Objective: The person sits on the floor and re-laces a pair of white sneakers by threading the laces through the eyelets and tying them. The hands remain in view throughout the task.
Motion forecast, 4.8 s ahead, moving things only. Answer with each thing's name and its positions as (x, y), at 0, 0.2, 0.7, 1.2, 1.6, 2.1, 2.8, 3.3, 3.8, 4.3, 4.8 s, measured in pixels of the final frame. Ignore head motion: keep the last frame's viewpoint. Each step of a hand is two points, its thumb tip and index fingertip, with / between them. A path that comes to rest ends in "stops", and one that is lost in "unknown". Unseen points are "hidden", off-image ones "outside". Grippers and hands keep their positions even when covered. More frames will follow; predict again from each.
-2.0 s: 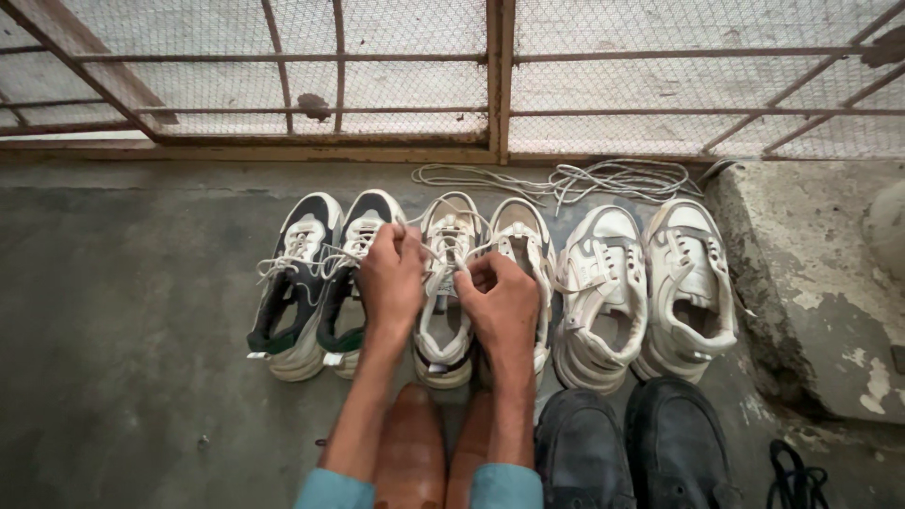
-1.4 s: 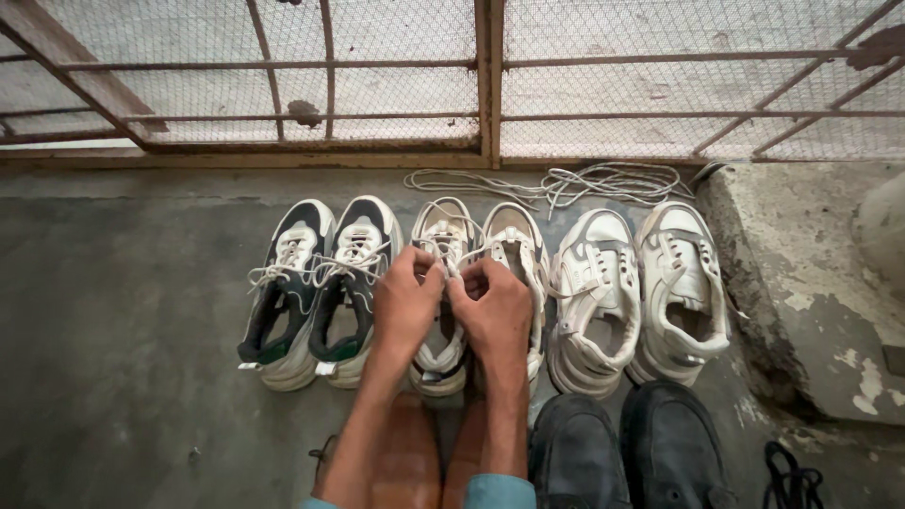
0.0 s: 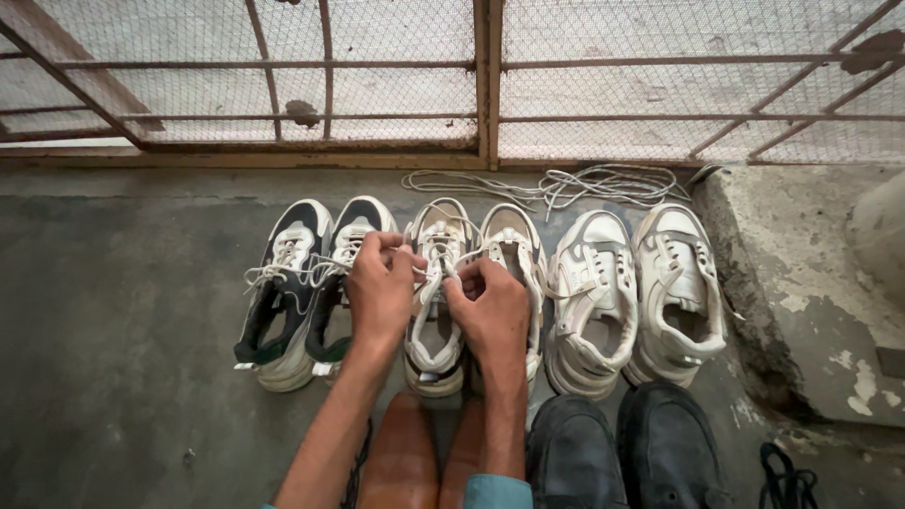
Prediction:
white shoelace: (437, 259) (436, 257) (448, 255) (439, 257) (452, 256) (452, 256) (453, 259) (456, 260) stops
left hand: (405, 247)/(405, 243) (404, 242)/(404, 238) (444, 250)/(441, 241) (408, 190)/(409, 213) (433, 260)/(428, 251) (448, 283)/(449, 266) (449, 272)/(440, 266) (447, 263)/(443, 260) (442, 264)/(439, 260) (450, 270)/(446, 266) (460, 277)/(456, 244)
right hand: (449, 280)/(462, 277) (450, 281)/(463, 278) (449, 273)/(485, 221) (547, 200)/(541, 200) (583, 194)/(608, 150) (454, 285)/(467, 270) (471, 276)/(478, 266) stops

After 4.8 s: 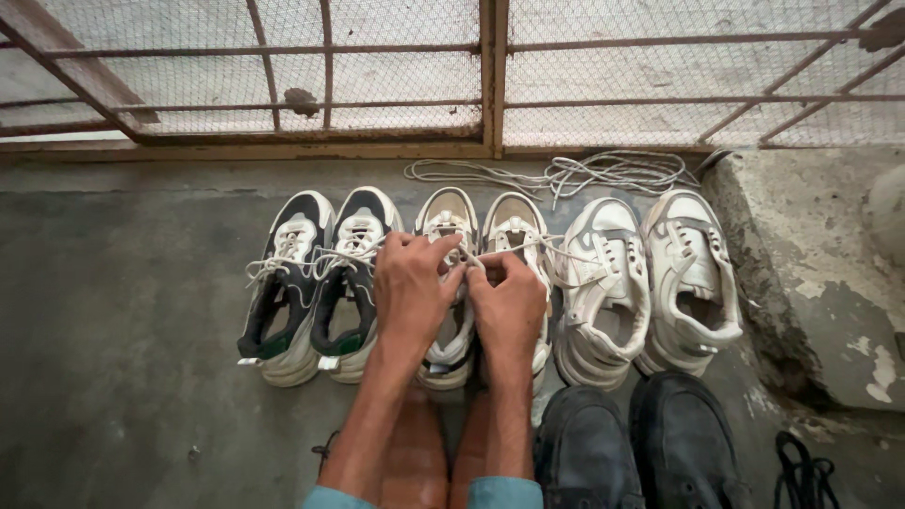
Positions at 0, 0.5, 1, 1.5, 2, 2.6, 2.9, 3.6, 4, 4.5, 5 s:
white shoelace: (464, 252) (460, 253) (459, 251) (457, 250) (460, 251) (459, 250) (456, 249) (426, 251) (443, 244) (460, 247) (449, 245)
left hand: (461, 270)/(457, 237) (449, 258)/(443, 251) (441, 246)/(442, 242) (443, 238)/(445, 232) (459, 263)/(453, 257) (453, 251)/(442, 244) (446, 252)/(437, 248) (370, 192)/(377, 203) (412, 171)/(430, 183) (452, 277)/(434, 249) (423, 267)/(426, 253)
right hand: (474, 266)/(481, 261) (473, 270)/(481, 263) (472, 269)/(480, 261) (473, 264)/(482, 260) (475, 268)/(484, 261) (474, 268)/(484, 261) (474, 268)/(482, 263) (432, 288)/(455, 231) (548, 209)/(524, 213) (571, 231)/(593, 191) (440, 269)/(443, 258)

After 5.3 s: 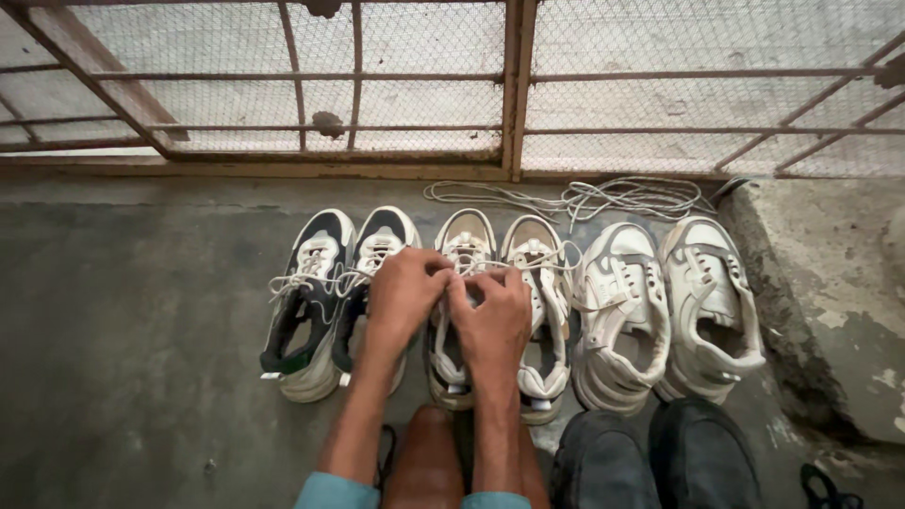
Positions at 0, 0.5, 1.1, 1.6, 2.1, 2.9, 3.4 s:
left hand: (448, 273)/(447, 263) (450, 265)/(442, 264) (446, 260)/(438, 258) (444, 260)/(437, 254) (439, 257)/(432, 256) (447, 266)/(439, 268) (446, 266)/(441, 266)

